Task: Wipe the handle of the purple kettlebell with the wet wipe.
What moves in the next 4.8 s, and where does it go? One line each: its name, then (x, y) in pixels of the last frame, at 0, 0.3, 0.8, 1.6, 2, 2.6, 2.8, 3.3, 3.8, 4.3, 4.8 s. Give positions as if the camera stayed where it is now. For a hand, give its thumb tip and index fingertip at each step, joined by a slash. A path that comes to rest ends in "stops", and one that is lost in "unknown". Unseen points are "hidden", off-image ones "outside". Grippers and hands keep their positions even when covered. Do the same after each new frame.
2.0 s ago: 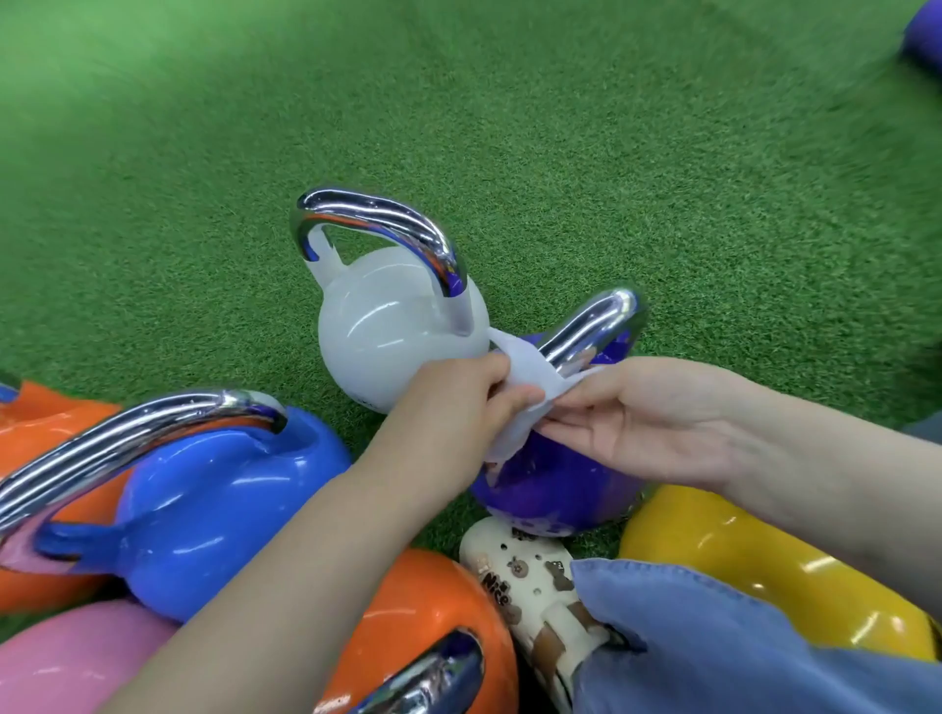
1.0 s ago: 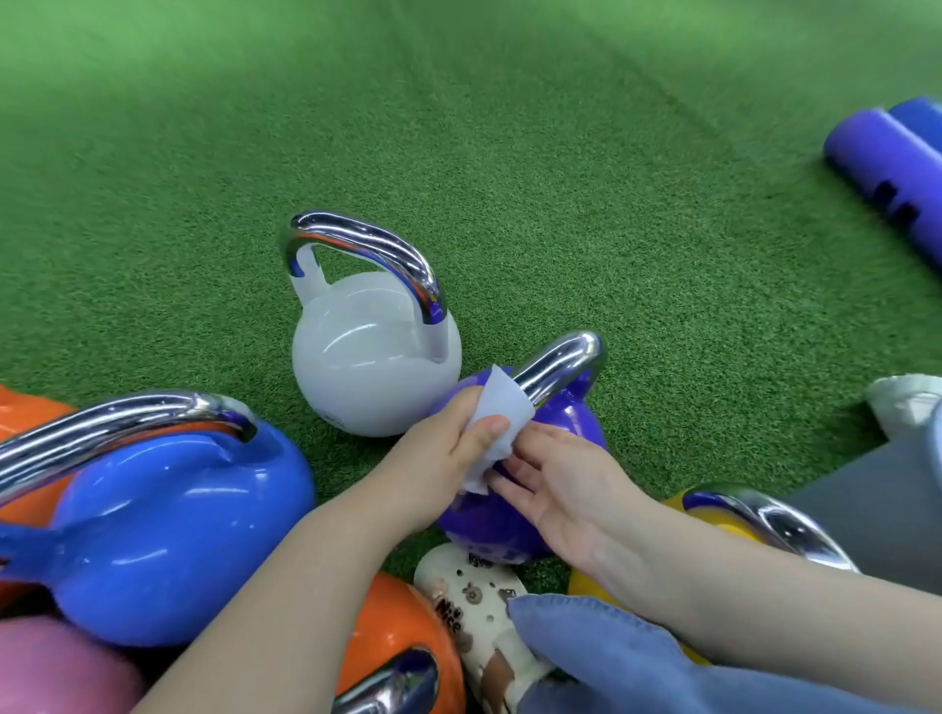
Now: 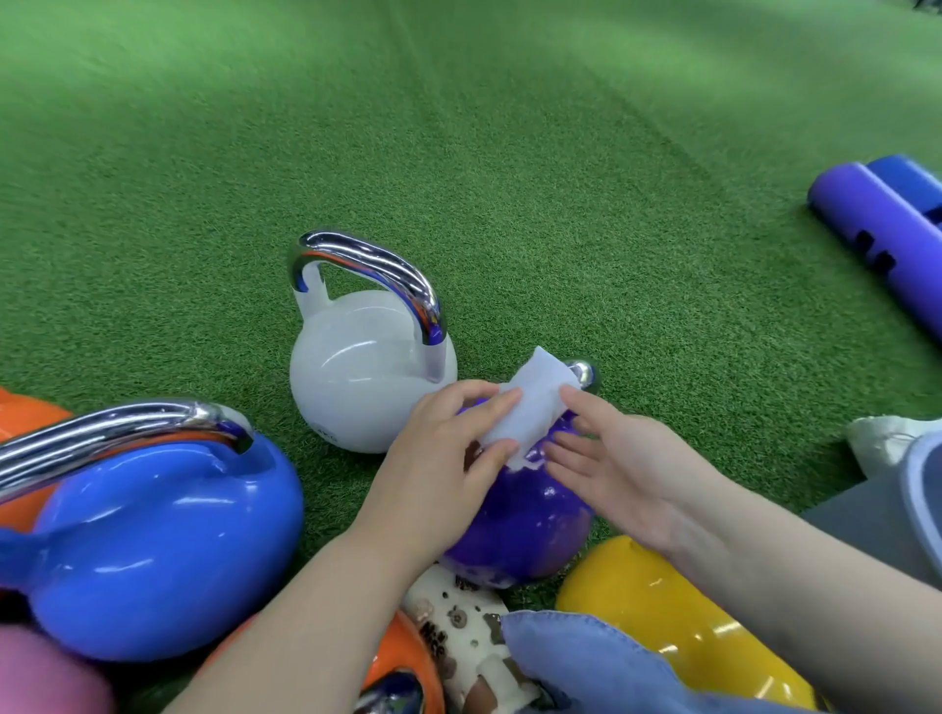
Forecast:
white wet wipe: (530, 403) (519, 419) (491, 446) (468, 447) (580, 385) (575, 428) (567, 378) (575, 402) (574, 409) (572, 417) (579, 417)
left hand: (516, 439)/(527, 384) (501, 418)/(495, 379) (472, 391)/(484, 393) (486, 454)/(500, 367) (510, 457)/(526, 392) (504, 464)/(524, 392) (500, 466)/(517, 394) stops
right hand: (550, 394)/(539, 407) (531, 465)/(511, 388) (490, 405)/(484, 407) (494, 421)/(489, 428) (554, 386)/(560, 382) (556, 399)/(562, 409) (536, 386)/(537, 386) (525, 408)/(519, 415) (530, 429)/(533, 410) (583, 446)/(563, 428) (577, 439)/(552, 413)

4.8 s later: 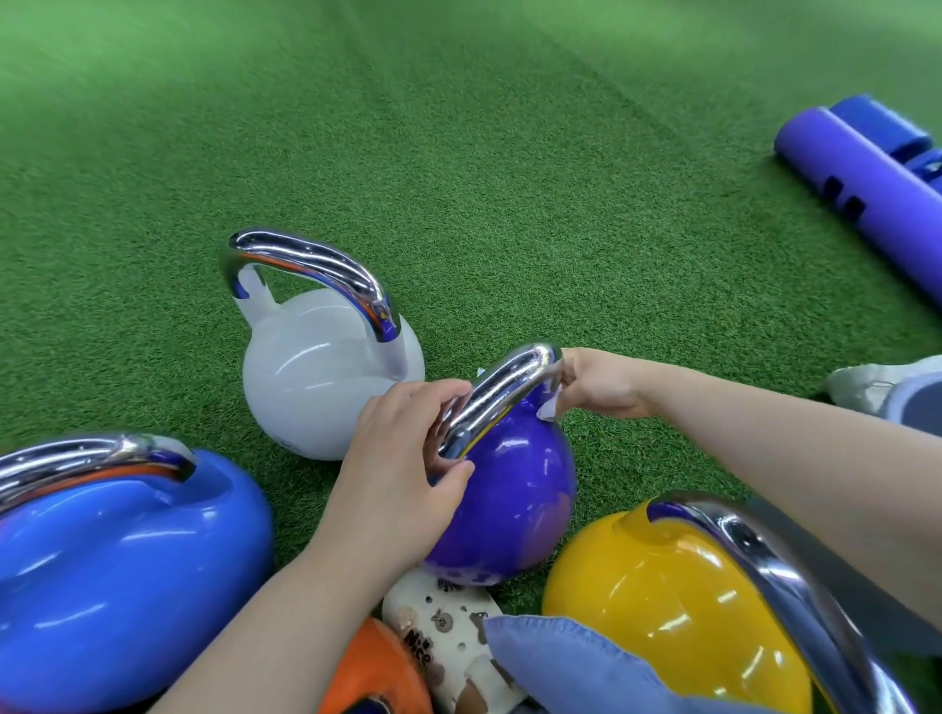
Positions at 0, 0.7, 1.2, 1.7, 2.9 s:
white wet wipe: (551, 400) (568, 361) (536, 379) (513, 407) (503, 405)
left hand: (459, 463)/(474, 390) (461, 467)/(471, 390) (457, 428)/(457, 387) (391, 391)/(417, 386) (530, 415)/(488, 395)
right hand: (551, 423)/(523, 400) (519, 334)/(527, 378) (481, 339)/(505, 366) (459, 350)/(509, 386) (535, 315)/(505, 327)

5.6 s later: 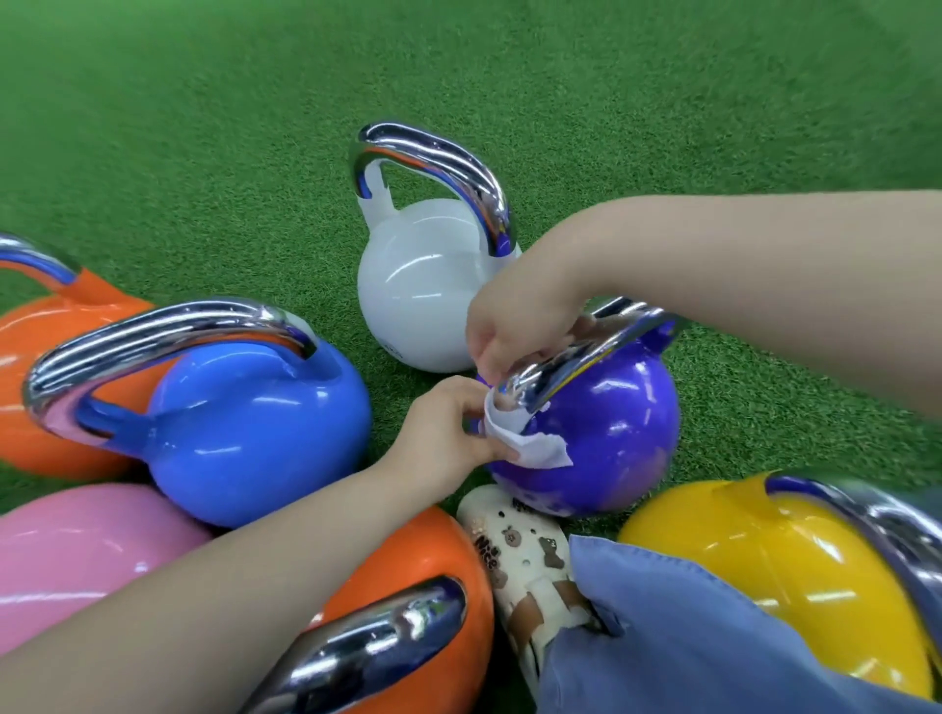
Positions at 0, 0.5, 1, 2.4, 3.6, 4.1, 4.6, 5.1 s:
white wet wipe: (523, 439) (521, 444) (535, 406) (542, 390) (649, 304) (673, 331) (634, 317) (518, 344)
left hand: (521, 453)/(525, 415) (517, 457)/(513, 418) (559, 422)/(533, 388) (568, 380)/(536, 296) (534, 312)/(531, 289) (538, 321)/(534, 294) (538, 323)/(531, 294) (451, 258)/(485, 272)

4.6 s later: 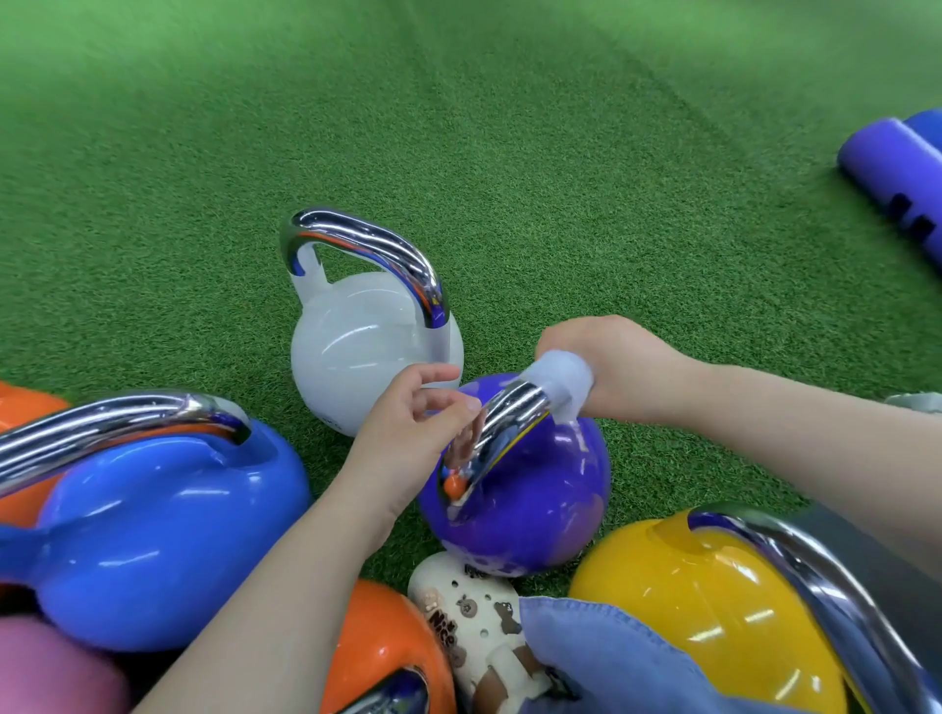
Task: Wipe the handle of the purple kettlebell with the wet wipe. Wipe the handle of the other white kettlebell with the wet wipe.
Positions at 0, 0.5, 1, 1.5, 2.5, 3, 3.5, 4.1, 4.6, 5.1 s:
white wet wipe: (561, 381) (461, 416) (411, 303) (351, 211) (332, 264) (329, 265) (313, 249) (345, 253) (339, 258) (298, 256)
white kettlebell with chrome handle: (374, 337) (374, 337) (374, 337) (374, 337) (352, 359) (345, 361) stops
left hand: (477, 394)/(468, 368) (391, 338)/(424, 350) (306, 331)/(345, 328) (241, 298)/(239, 284) (306, 287)/(296, 283) (300, 299)/(289, 291) (317, 280)/(294, 232) (281, 249)/(278, 260) (286, 224)/(327, 215) (261, 225)/(255, 229)
right hand: (533, 396)/(545, 382) (434, 454)/(451, 434) (348, 285)/(355, 294) (308, 189)/(325, 198) (359, 294)/(358, 271) (351, 297)/(346, 269) (296, 284)/(307, 230) (332, 206)/(358, 215) (331, 225)/(337, 241) (304, 259)/(330, 247)

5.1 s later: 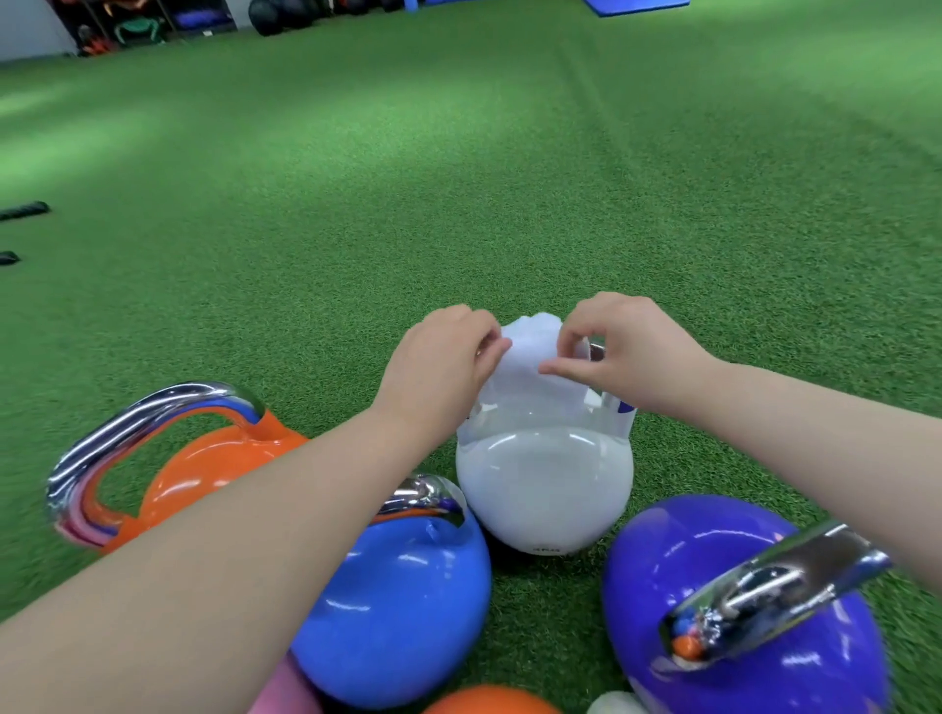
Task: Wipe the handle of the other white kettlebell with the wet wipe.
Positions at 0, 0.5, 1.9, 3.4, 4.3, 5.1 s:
white wet wipe: (531, 361) (537, 379) (469, 430) (574, 367) (611, 371) (628, 381)
left hand: (507, 333)/(496, 332) (541, 356)/(534, 338) (451, 437)/(459, 453) (552, 358)/(553, 353) (489, 353)/(508, 365) (494, 356)/(511, 365)
right hand: (539, 365)/(562, 354) (532, 349)/(537, 343) (449, 406)/(475, 414) (560, 321)/(540, 327) (573, 325)/(588, 355) (605, 363)/(589, 369)

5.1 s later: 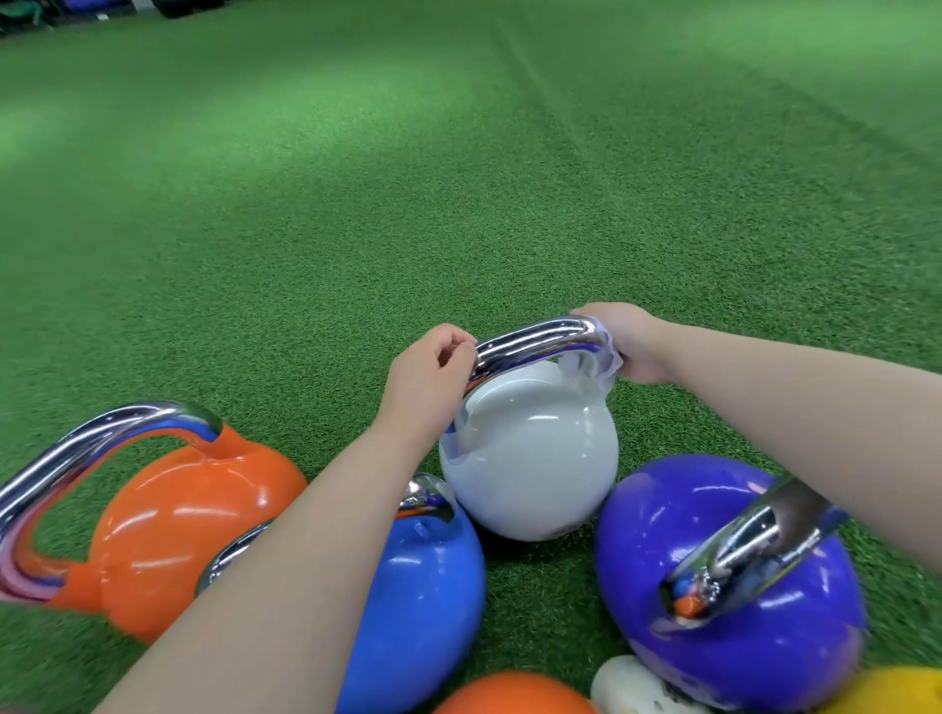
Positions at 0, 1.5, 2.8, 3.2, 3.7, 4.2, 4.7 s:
white wet wipe: (601, 353) (576, 366) (532, 333) (488, 381) (517, 345) (520, 337) (493, 353)
left hand: (466, 341)/(485, 350) (464, 338)/(479, 349) (479, 343)/(475, 360) (477, 331)/(468, 300) (494, 354)/(501, 319) (488, 337)/(496, 315) (466, 383)/(457, 382)
right hand: (576, 338)/(561, 346) (573, 377)/(585, 369) (538, 335)/(528, 325) (517, 382)/(466, 305) (512, 355)/(501, 384) (572, 297)/(525, 331) (482, 351)/(457, 374)

